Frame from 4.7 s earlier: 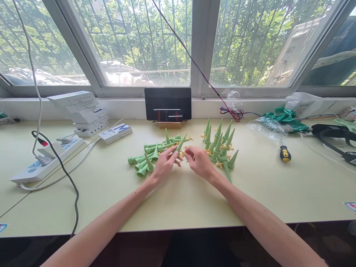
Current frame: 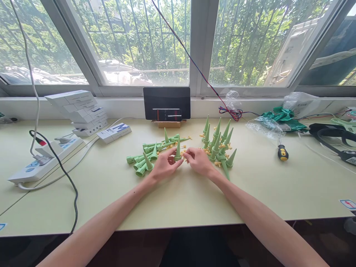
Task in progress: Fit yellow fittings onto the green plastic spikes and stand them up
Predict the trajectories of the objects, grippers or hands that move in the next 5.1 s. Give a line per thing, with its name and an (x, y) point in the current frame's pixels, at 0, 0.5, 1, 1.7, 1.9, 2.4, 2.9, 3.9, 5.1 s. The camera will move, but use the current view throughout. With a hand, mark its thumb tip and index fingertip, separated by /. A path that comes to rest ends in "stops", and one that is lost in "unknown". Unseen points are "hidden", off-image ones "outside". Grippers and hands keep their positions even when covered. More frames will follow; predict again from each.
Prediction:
left hand: (185, 160)/(184, 150) (183, 159)/(184, 149) (184, 160)/(185, 149) (185, 159)/(187, 151) (185, 160)/(186, 151) (184, 159)/(187, 151) (182, 156)/(185, 152) (179, 154)/(179, 163) (182, 156)/(183, 151)

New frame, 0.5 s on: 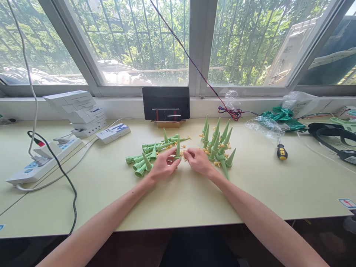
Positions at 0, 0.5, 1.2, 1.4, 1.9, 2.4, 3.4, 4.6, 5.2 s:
left hand: (182, 159)/(184, 150) (183, 160)/(184, 149) (185, 159)/(186, 151) (184, 160)/(186, 151) (183, 159)/(186, 151) (182, 156)/(184, 152) (179, 154)/(178, 163) (181, 156)/(182, 151) (181, 158)/(184, 152)

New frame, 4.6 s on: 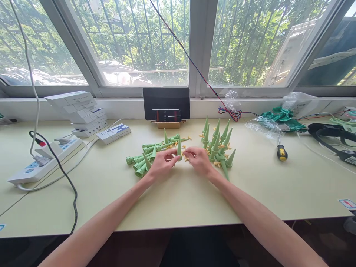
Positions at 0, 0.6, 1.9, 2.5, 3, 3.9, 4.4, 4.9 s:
left hand: (181, 157)/(182, 152) (182, 158)/(184, 153) (181, 155)/(183, 150) (180, 153)/(183, 154) (180, 153)/(178, 162) (178, 154)/(179, 161) (179, 153)/(180, 155) (179, 154)/(181, 154)

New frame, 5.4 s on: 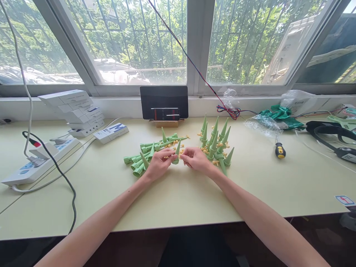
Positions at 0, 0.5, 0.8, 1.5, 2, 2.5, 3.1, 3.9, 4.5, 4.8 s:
left hand: (178, 156)/(181, 158) (179, 156)/(180, 162) (179, 156)/(178, 162) (177, 155)/(179, 160) (178, 155)/(179, 161) (179, 156)/(179, 163) (180, 157)/(181, 161) (178, 156)/(178, 163) stops

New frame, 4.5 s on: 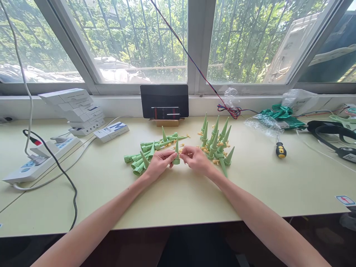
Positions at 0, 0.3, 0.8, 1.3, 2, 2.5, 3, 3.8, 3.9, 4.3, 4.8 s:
green plastic spike: (177, 154) (177, 153) (177, 152) (177, 151) (176, 152) (177, 160) (175, 165) stops
left hand: (177, 155)/(176, 163) (178, 155)/(177, 162) (178, 153)/(178, 159) (180, 152)/(180, 157) (179, 152)/(178, 152) (181, 157)/(176, 148) (177, 158)/(175, 153) (177, 153)/(176, 155) stops
right hand: (180, 155)/(185, 159) (179, 155)/(185, 159) (179, 153)/(183, 158) (175, 161)/(180, 160) (176, 158)/(178, 156) (188, 146)/(189, 150) (187, 149)/(192, 155) (189, 148)/(190, 153) (189, 147)/(190, 152) (184, 148)/(193, 156) (188, 153)/(188, 155)

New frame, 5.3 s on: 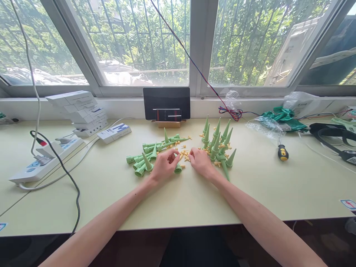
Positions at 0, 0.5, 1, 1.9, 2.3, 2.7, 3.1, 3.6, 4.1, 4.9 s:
green plastic spike: (177, 168) (177, 168) (177, 168) (177, 168) (177, 168) (177, 168) (177, 168) (177, 168) (178, 166) (178, 157)
right hand: (191, 155)/(190, 158) (189, 149)/(188, 154) (184, 151)/(183, 156) (182, 152)/(182, 155) (184, 151)/(183, 154) (183, 151)/(184, 154) (188, 149)/(190, 154) (190, 152)/(190, 157) (190, 151)/(191, 155) (190, 149)/(191, 154)

